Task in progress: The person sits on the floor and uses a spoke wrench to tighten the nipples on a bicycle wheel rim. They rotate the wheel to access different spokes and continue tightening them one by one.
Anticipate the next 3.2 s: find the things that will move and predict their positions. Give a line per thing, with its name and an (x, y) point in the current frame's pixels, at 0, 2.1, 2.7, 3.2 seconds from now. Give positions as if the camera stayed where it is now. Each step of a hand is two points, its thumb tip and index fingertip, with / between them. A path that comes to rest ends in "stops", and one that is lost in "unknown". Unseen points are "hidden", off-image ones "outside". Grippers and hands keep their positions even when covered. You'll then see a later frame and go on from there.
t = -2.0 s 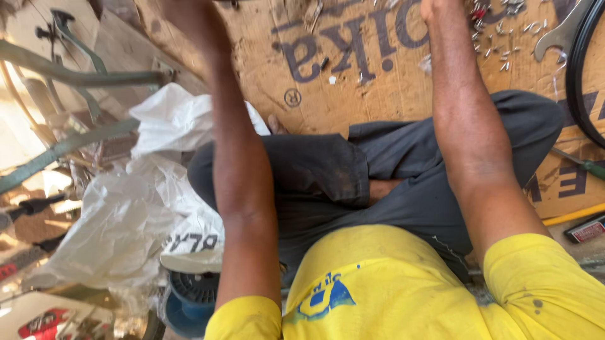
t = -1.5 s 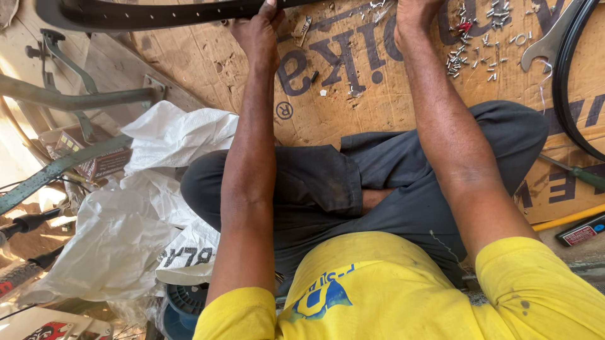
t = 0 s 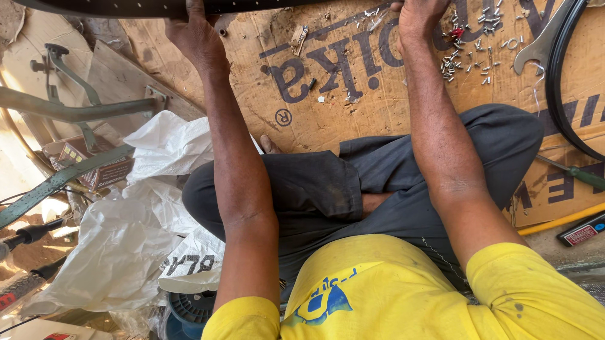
black bicycle wheel rim: (161, 8) (329, 80) stops
white woven sack with black lettering: (137, 217) (184, 266) (213, 244) (163, 254)
right hand: outside (218, 249)/(192, 240) (244, 215)/(245, 211) (208, 228)/(207, 226)

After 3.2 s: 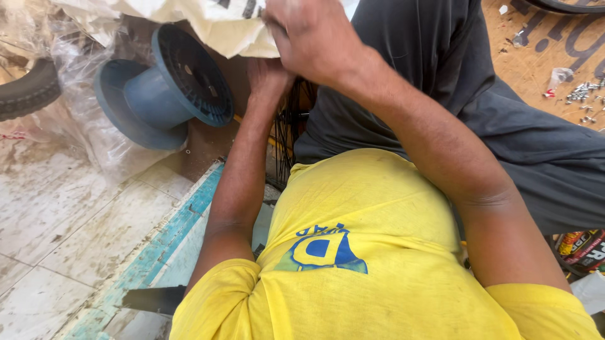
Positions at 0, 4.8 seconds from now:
white woven sack with black lettering: (222, 19) outside
wheel hub with black spokes: (291, 113) outside
left hand: (298, 48)/(280, 30) outside

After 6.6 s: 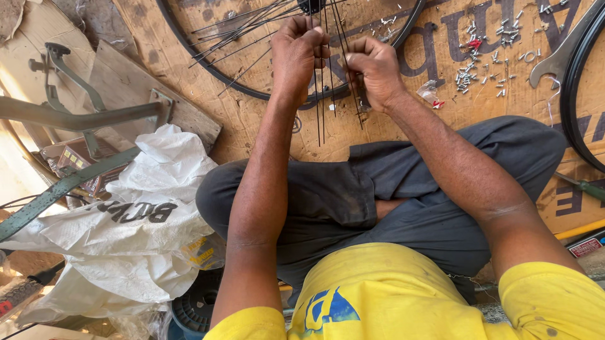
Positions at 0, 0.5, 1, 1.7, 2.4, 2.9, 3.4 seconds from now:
black bicycle wheel rim: (310, 97) (310, 97) (310, 97) (327, 121) (282, 138) (271, 131) (275, 128)
wheel hub with black spokes: (310, 8) (308, 8) (283, 26) (247, 74) (351, 90) (360, 98) (370, 106)
left hand: (315, 29)/(317, 27) (331, 27)/(342, 28) (345, 95)/(348, 83) (323, 98)/(335, 83) (332, 129)/(343, 125) (321, 122)/(327, 106) (329, 113)/(332, 103)
right hand: (344, 57)/(346, 53) (363, 61)/(353, 70) (355, 94)/(359, 94) (346, 69)/(356, 76) (346, 75)/(357, 88) unknown

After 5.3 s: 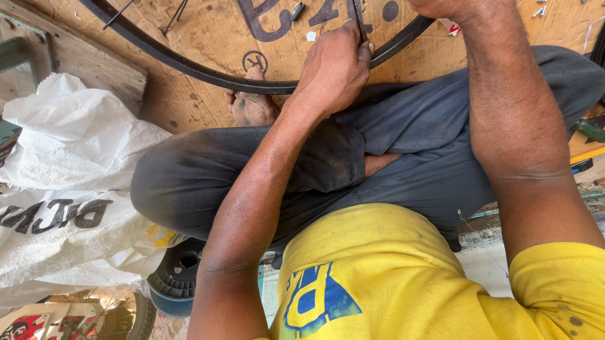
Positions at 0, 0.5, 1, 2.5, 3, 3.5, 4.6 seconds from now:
black bicycle wheel rim: (265, 87) (265, 86) (259, 103) (222, 117) (235, 100) (235, 108) (226, 81)
wheel hub with black spokes: (177, 13) (179, 15) (198, 48) (229, 10) (246, 38) (237, 31) (204, 28)
left hand: (369, 42)/(358, 45) (372, 41)/(359, 42) (383, 34)/(368, 33) (374, 44)/(362, 62) (383, 34)/(373, 45) (383, 33)/(372, 46) (367, 44)/(364, 38)

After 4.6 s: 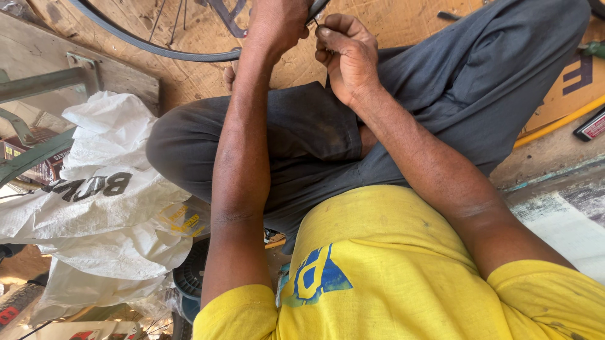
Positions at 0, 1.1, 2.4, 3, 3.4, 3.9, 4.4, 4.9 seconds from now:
black bicycle wheel rim: (194, 57) (218, 60) (208, 60) (208, 64) (199, 70) (189, 67) stops
wheel hub with black spokes: (170, 17) (172, 14) (170, 16) (181, 15) (185, 17) (178, 10) (173, 12) (172, 17)
handful of silver spoke nipples: hidden (326, 48) (319, 51) (326, 49) (349, 36) (346, 39) (336, 32) (336, 42)
left hand: (307, 20)/(303, 16) outside outside/(300, 4) (284, 8)/(282, 15) (276, 21)/outside (310, 16)/outside (309, 8)/outside (309, 10)/outside
right hand: (326, 31)/(327, 23) (330, 17)/(318, 15) (326, 21)/(316, 14) (329, 22)/(321, 20) (357, 9)/(353, 4) (344, 8)/(344, 11) (343, 8)/outside (333, 17)/(334, 10)

